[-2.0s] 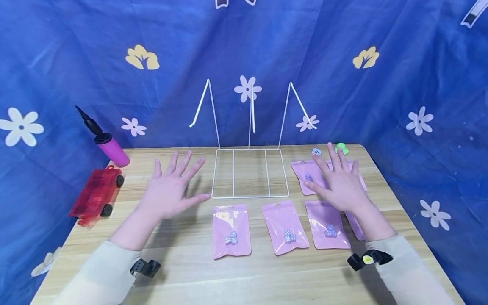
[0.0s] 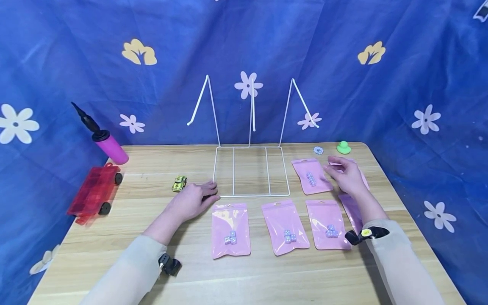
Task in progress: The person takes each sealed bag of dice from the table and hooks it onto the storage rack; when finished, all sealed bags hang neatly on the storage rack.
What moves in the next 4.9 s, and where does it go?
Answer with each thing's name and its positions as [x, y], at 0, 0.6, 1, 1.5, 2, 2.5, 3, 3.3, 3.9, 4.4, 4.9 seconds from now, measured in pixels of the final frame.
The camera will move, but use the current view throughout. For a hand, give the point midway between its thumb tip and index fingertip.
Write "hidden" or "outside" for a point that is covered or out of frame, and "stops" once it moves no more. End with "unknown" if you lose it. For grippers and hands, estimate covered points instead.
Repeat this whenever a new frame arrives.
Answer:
pink sealed bag of dice: [312, 176] [312, 176] [310, 176] [309, 176] [310, 175] [310, 170] [311, 165] [311, 164] [319, 164] [320, 158] [316, 151]
right hand: [315, 162] [307, 170] [307, 171] [307, 171] [309, 171] [309, 169] [311, 165] [311, 165] [322, 166] [322, 162] [316, 154]

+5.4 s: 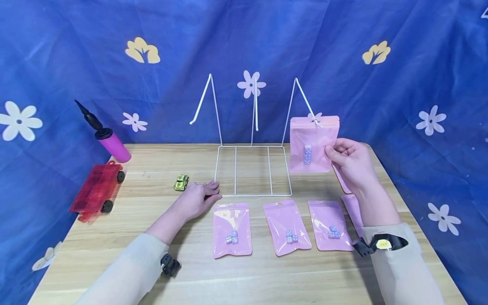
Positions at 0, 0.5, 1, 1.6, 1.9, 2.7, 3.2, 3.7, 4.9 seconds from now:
pink sealed bag of dice: [313, 145] [306, 133] [304, 126] [301, 117] stops
pink sealed bag of dice: [344, 180] [344, 180] [344, 180] [344, 180] [344, 180] [344, 180] [344, 180] [349, 176] [348, 166]
right hand: [314, 148] [307, 136] [304, 128] [301, 122] [314, 125] [347, 150] [354, 167] [350, 175] [348, 167]

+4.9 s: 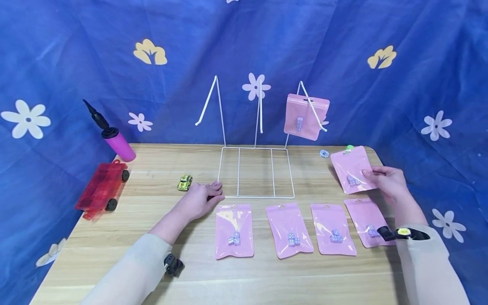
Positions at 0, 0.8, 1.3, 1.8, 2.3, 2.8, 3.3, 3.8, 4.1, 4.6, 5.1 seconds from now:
pink sealed bag of dice: [354, 169] [364, 159] [374, 148] [359, 142] [317, 144] [288, 147] [269, 155] [263, 155] [261, 151] [260, 137] [262, 126]
right hand: [351, 170] [360, 165] [367, 156] [352, 151] [312, 153] [285, 155] [267, 162] [263, 161] [261, 157] [259, 144] [260, 132]

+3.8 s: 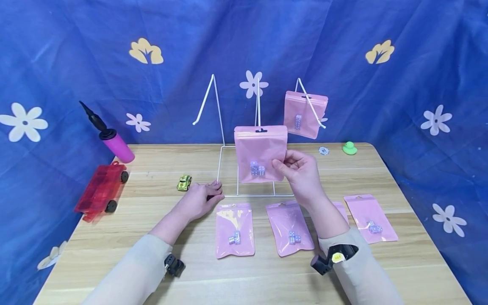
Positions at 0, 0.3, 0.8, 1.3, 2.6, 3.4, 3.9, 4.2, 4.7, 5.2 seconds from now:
pink sealed bag of dice: [261, 154] [259, 150] [258, 136] [260, 125] [259, 119] stops
right hand: [262, 161] [259, 156] [258, 143] [258, 131] [288, 148] [328, 163] [349, 173] [359, 178] [373, 193] [371, 212]

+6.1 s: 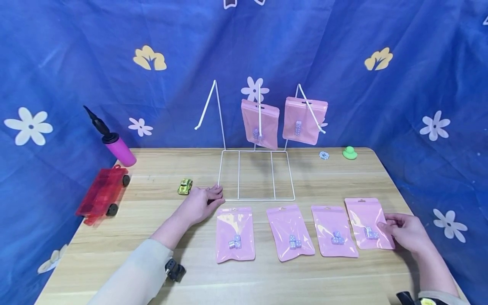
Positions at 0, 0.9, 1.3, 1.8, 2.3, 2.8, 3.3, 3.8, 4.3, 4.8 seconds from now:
pink sealed bag of dice: [369, 224] [370, 211] [371, 200] [362, 184] [346, 178] [314, 177] [287, 176] [256, 173] [224, 166] [201, 157]
right hand: [371, 221] [372, 214] [373, 205] [362, 191] [344, 186] [315, 185] [289, 183] [261, 178] [232, 172] [210, 161]

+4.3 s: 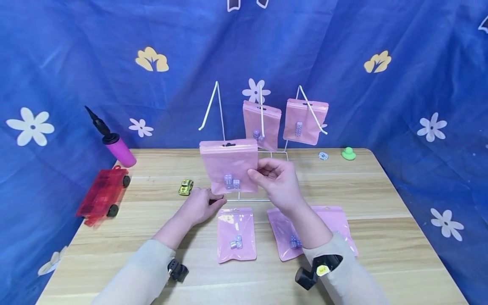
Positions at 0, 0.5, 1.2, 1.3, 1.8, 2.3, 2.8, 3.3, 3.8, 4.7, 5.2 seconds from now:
pink sealed bag of dice: [230, 166] [207, 157] [207, 152] [208, 149] [211, 134] [213, 127] stops
right hand: [236, 172] [214, 161] [211, 155] [212, 153] [213, 137] [215, 130] [227, 139] [259, 168] [298, 181] [339, 213] [334, 223]

